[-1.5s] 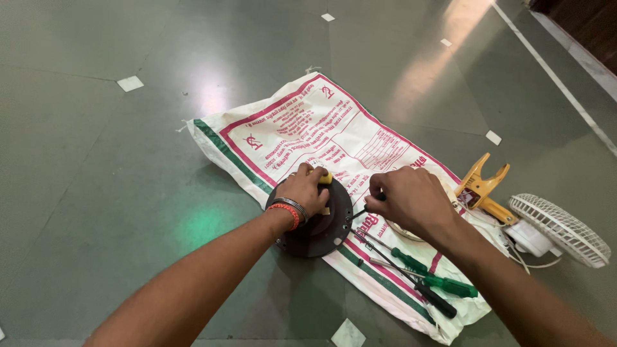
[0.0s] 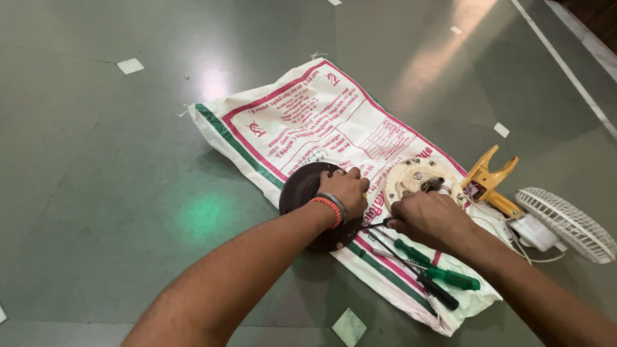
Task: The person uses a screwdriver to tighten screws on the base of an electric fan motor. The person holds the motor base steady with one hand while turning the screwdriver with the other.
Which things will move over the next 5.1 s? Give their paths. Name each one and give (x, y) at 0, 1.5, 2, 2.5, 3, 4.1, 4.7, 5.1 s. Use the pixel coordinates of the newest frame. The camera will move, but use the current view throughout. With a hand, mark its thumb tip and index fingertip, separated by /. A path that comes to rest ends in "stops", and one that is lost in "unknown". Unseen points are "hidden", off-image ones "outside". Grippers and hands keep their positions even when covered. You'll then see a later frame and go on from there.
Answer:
large green-handled screwdriver: (386, 223) (387, 224) (384, 228) (373, 222) (370, 232) (387, 225) stops
left hand: (363, 202)/(364, 190) (364, 202)/(363, 190) (366, 203)/(364, 190) (370, 204)/(363, 192) (358, 208)/(370, 198) (372, 229)/(377, 223) (369, 234)/(376, 231) (369, 235)/(369, 230)
right hand: (390, 227)/(405, 224) (394, 227)/(405, 225) (389, 235)/(395, 227) (380, 221)/(389, 224) (396, 242)/(398, 233) (389, 230)/(403, 225) (398, 234)/(401, 220) (390, 231)/(400, 224)

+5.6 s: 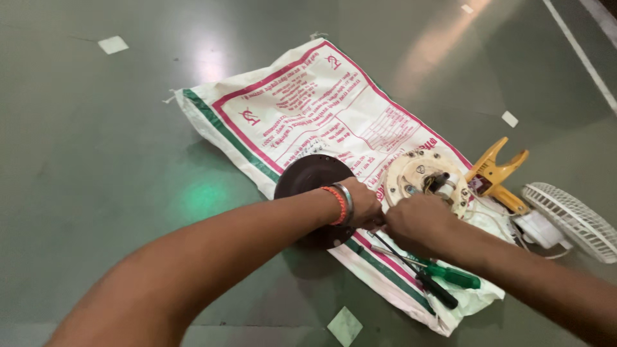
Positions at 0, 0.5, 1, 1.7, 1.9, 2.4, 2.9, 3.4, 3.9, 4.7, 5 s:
left hand: (371, 229)/(371, 225) (334, 217)/(346, 194) (341, 213)/(351, 196) (373, 231)/(372, 216) (380, 228)/(375, 212) (372, 231)/(368, 220) (363, 234)/(367, 230) (367, 229)/(368, 218) (369, 229)/(368, 222) stops
right hand: (386, 231)/(406, 232) (400, 243)/(406, 233) (421, 248)/(397, 223) (390, 226)/(387, 215) (389, 230)/(387, 212) (399, 217)/(418, 215) (394, 241)/(381, 226) (399, 218)/(410, 212) (396, 233)/(401, 207) (395, 233)/(392, 200) (399, 213)/(414, 209)

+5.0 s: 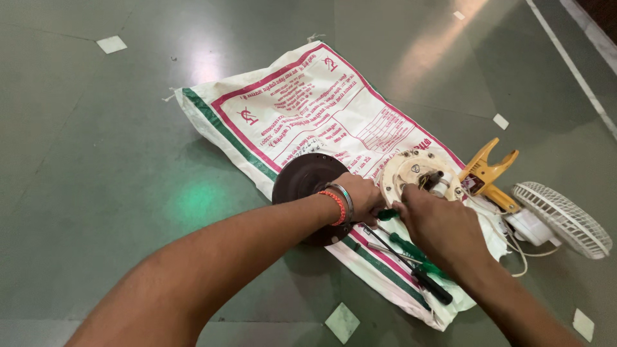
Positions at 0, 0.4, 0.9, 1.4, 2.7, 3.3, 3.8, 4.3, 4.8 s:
left hand: (372, 229)/(368, 216) (371, 226)/(367, 217) (370, 231)/(367, 216) (366, 226)/(368, 218) (366, 228)/(378, 218) (369, 228)/(367, 215) (359, 228)/(359, 220) (363, 228)/(364, 216) (363, 224)/(367, 216)
right hand: (398, 210)/(412, 206) (405, 228)/(394, 208) (398, 213)/(410, 206) (395, 231)/(396, 207) (406, 224)/(399, 210) (399, 210)/(416, 208) (392, 231)/(383, 218) (399, 209)/(412, 207) (397, 228)/(388, 213)

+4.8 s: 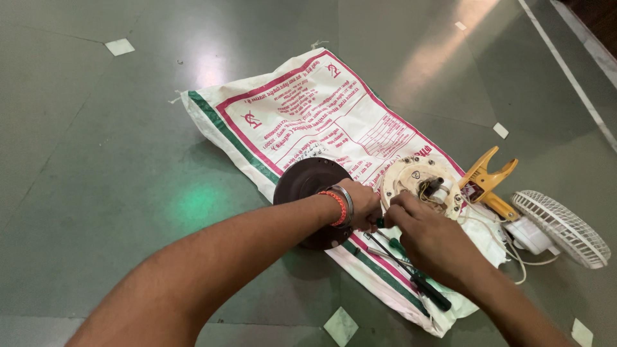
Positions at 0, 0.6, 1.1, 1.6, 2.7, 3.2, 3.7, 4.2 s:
large green-handled screwdriver: (381, 223) (387, 221) (387, 218) (385, 223) (388, 217) (390, 225) (385, 228) (400, 240)
left hand: (366, 231)/(370, 223) (366, 234)/(369, 224) (369, 235)/(367, 220) (367, 233)/(368, 225) (371, 234)/(369, 221) (366, 228)/(367, 225) (368, 222)/(368, 223) (361, 210)/(366, 204)
right hand: (401, 235)/(392, 220) (403, 232)/(399, 213) (396, 219)/(409, 203) (398, 235)/(392, 216) (394, 221)/(401, 201) (407, 237)/(397, 215) (409, 244)/(392, 236) (431, 251)/(408, 230)

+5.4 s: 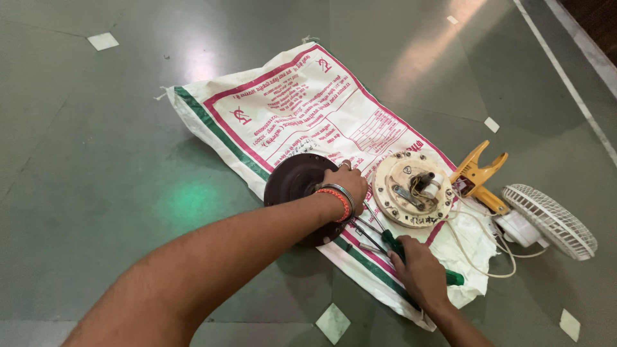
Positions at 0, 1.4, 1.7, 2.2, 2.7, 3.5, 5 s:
large green-handled screwdriver: hidden (397, 213) (385, 201) (377, 197) (374, 194) (369, 184) (381, 225)
left hand: (357, 210)/(357, 193) (351, 203)/(354, 191) (350, 201)/(355, 191) (352, 202)/(356, 192) (357, 198)/(355, 192) (355, 181)/(361, 146) (353, 191)/(355, 173)
right hand: (390, 252)/(397, 242) (411, 219)/(400, 207) (402, 202)/(385, 194) (392, 195)/(375, 190) (385, 202)/(371, 193) (378, 186)/(360, 178) (405, 230)/(381, 214)

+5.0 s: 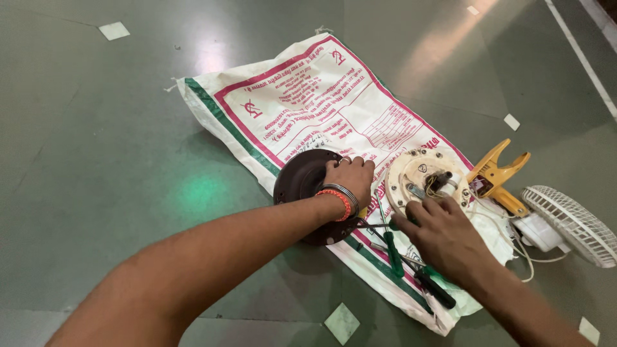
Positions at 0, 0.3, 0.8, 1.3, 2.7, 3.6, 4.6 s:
large green-handled screwdriver: (393, 225) (392, 220) (409, 229) (396, 261) (396, 259) (391, 271) (395, 259)
right hand: (418, 230)/(393, 213) (407, 225)/(391, 214) (422, 239)/(416, 225) (406, 269)/(403, 258) (406, 263)/(404, 257) (402, 272)/(394, 282) (403, 256)/(408, 278)

